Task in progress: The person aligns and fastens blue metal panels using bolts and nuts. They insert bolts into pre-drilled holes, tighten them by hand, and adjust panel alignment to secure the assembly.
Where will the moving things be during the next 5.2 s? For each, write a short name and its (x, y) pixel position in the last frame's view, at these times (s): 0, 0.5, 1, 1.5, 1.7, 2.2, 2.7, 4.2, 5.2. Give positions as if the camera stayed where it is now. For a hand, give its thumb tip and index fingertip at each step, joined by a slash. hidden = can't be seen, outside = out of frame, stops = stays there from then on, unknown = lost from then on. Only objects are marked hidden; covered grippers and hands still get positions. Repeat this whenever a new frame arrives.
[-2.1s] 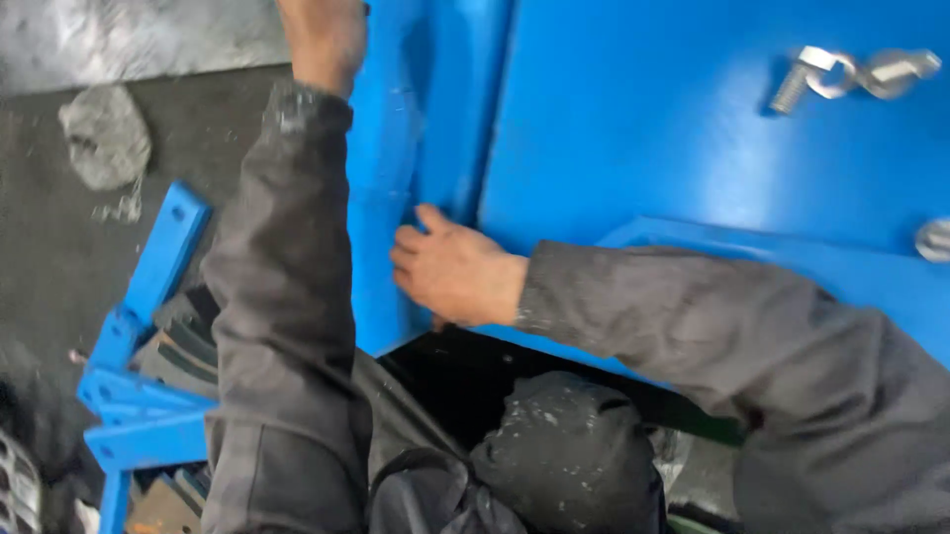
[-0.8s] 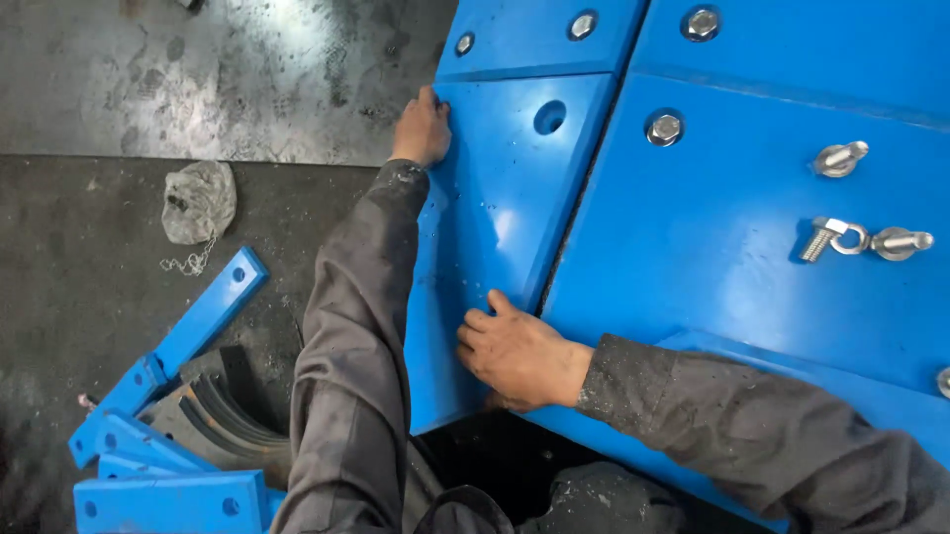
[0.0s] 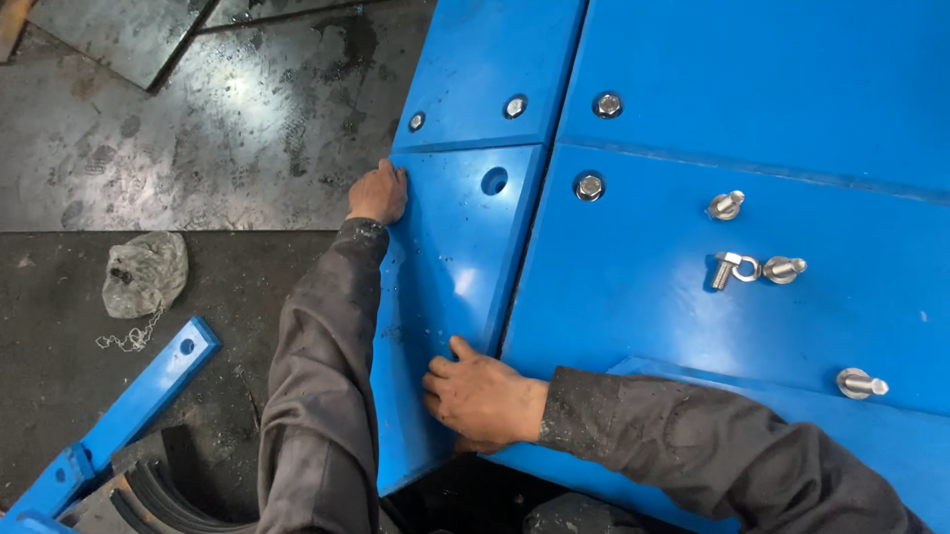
right hand: (465, 450)/(451, 410) (464, 455)/(451, 408) (464, 458)/(450, 408) (465, 462)/(450, 410) (466, 454)/(450, 406) (467, 452)/(450, 406) (471, 469)/(453, 412) (467, 460)/(458, 401) (467, 457)/(453, 402)

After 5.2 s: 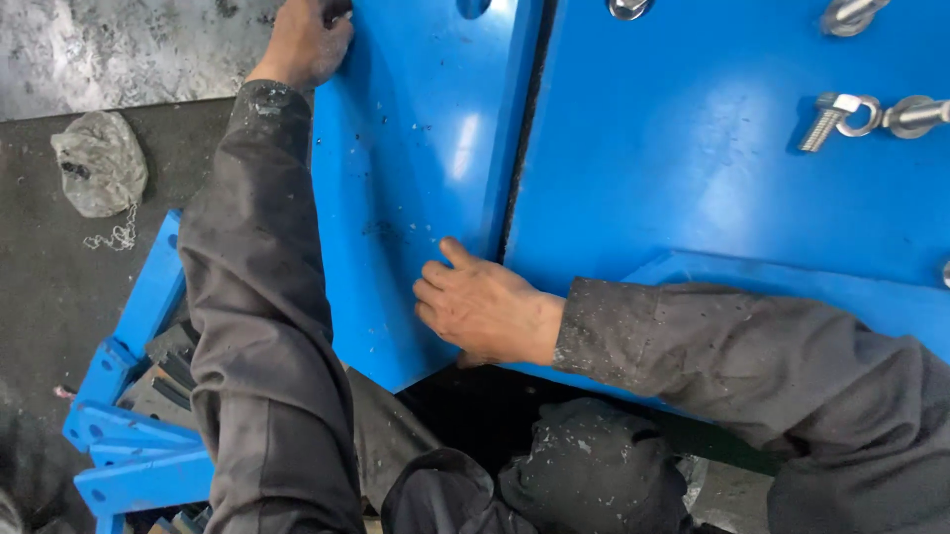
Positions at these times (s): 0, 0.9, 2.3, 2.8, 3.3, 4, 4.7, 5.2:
left hand: (340, 16)/(346, 3) (347, 9)/(341, 19) outside/(328, 11) (330, 8)/(321, 10) unknown
right hand: (463, 359)/(444, 304) (454, 346)/(441, 301) (455, 341)/(443, 307) (459, 345)/(443, 309) stops

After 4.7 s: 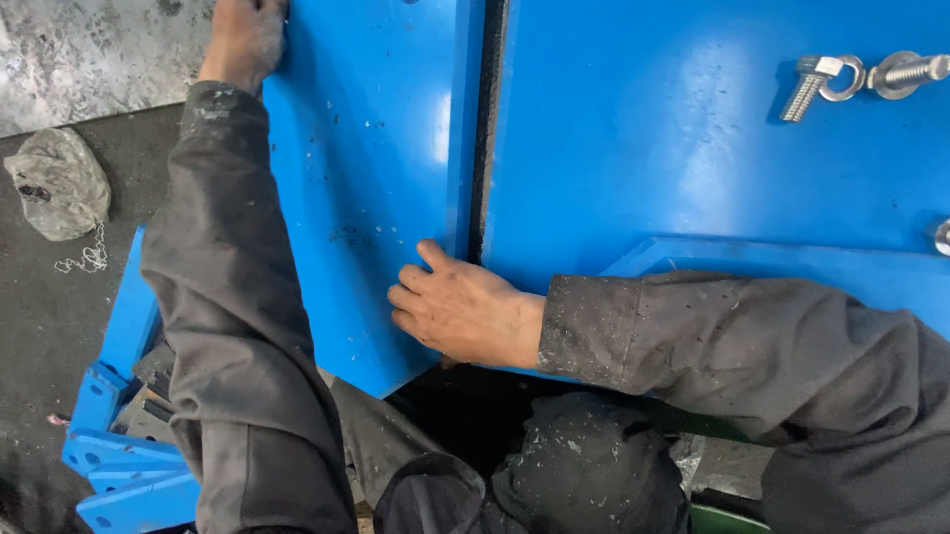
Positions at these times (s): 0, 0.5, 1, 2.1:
blue tapered corner panel: (374, 156) (379, 158) (371, 159) (385, 94)
steel hex bolt with washer: hidden hidden outside (686, 132)
right hand: (439, 353)/(419, 312) (438, 356)/(425, 315) (435, 354)/(421, 315) (422, 300)/(394, 276)

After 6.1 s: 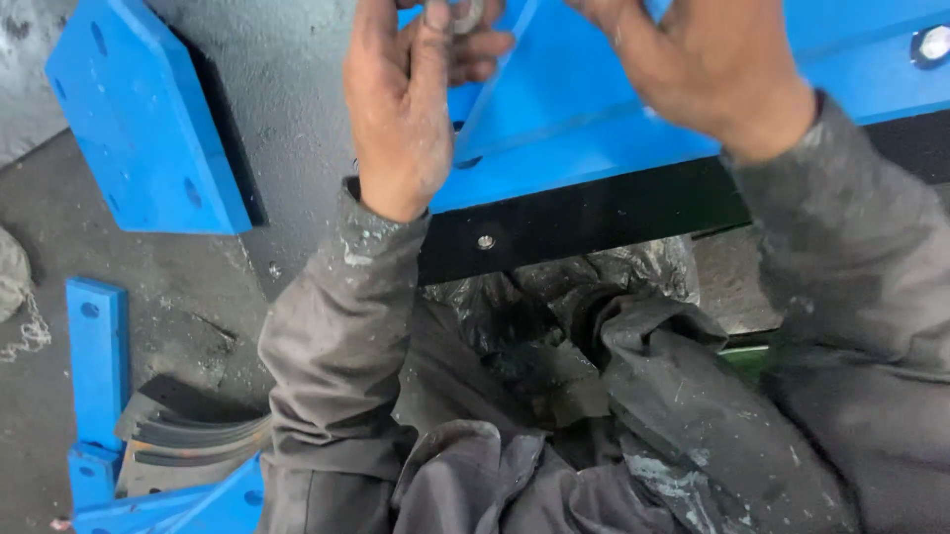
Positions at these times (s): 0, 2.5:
left hand: (432, 13)/outside (500, 245)/(517, 176)

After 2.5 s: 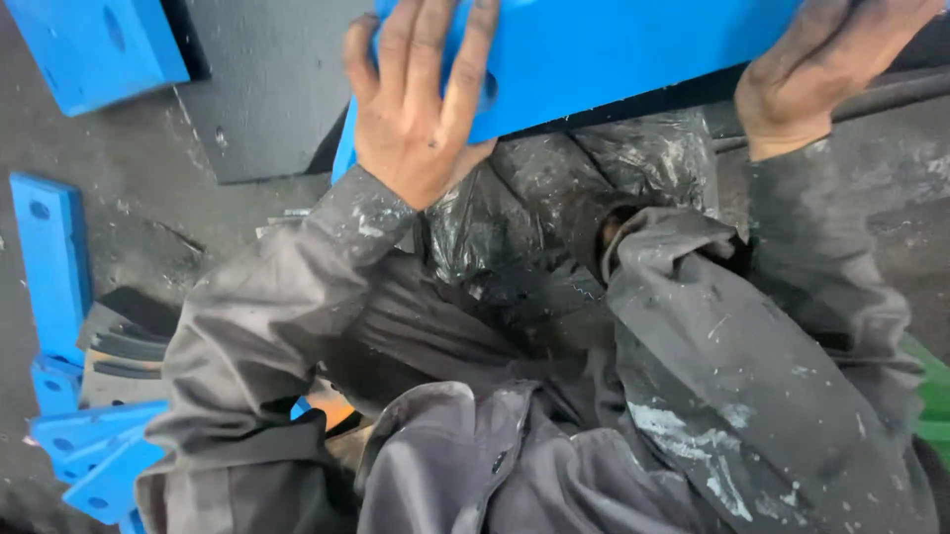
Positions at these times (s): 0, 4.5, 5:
long blue beveled strip panel: (609, 52) (678, 93) (706, 68)
left hand: (469, 141)/(480, 16) (443, 136)/(401, 116) (435, 122)/(411, 104)
right hand: (811, 16)/outside (436, 152)/(439, 140) unknown

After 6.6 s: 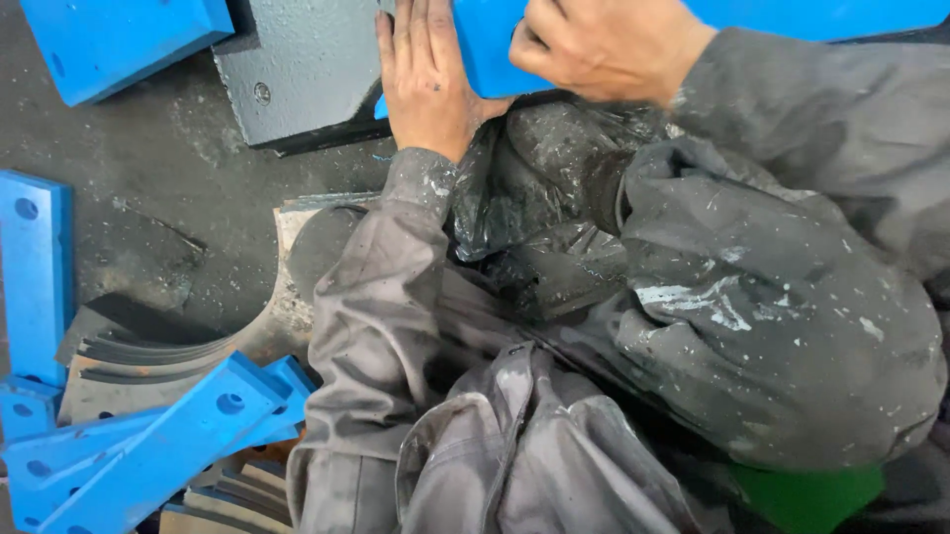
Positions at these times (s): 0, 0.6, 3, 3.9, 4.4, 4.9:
long blue beveled strip panel: (742, 12) (757, 5) outside outside outside outside
left hand: (514, 87)/outside (522, 72)/outside (819, 16)/outside outside (808, 17)/outside (812, 15)/outside
right hand: (547, 53)/(543, 29) (549, 37)/(558, 16) unknown

